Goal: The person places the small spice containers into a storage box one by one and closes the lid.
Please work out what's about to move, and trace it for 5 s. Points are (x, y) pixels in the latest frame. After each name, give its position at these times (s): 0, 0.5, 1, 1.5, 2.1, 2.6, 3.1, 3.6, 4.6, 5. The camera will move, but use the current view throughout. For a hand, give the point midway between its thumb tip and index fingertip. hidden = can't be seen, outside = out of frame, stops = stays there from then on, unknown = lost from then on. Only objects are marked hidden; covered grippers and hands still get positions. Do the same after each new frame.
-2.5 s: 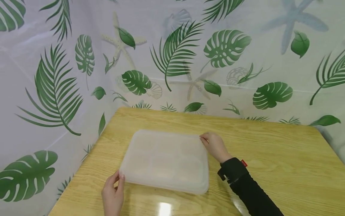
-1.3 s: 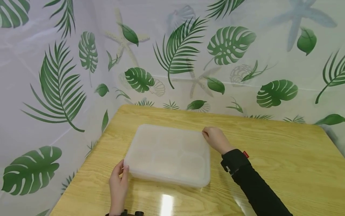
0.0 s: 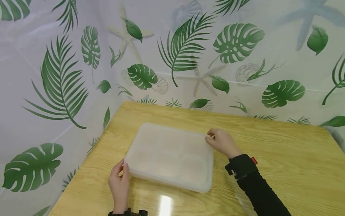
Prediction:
left hand: (134, 157) (134, 158) (135, 161) (140, 165) (141, 164) (140, 164) (139, 159) (150, 134) (152, 134) (148, 146)
right hand: (209, 134) (210, 133) (208, 131) (209, 131) (210, 131) (210, 132) (211, 131) (206, 136) (209, 137) (209, 145)

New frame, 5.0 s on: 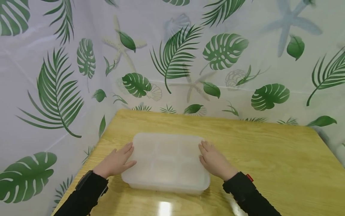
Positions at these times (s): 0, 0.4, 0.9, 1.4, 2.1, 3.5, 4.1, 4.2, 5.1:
left hand: (144, 151) (139, 171) (139, 172) (139, 172) (140, 158) (168, 181) (147, 171) (140, 172) (140, 164)
right hand: (203, 147) (204, 176) (206, 178) (209, 176) (206, 166) (181, 141) (194, 148) (198, 157) (205, 167)

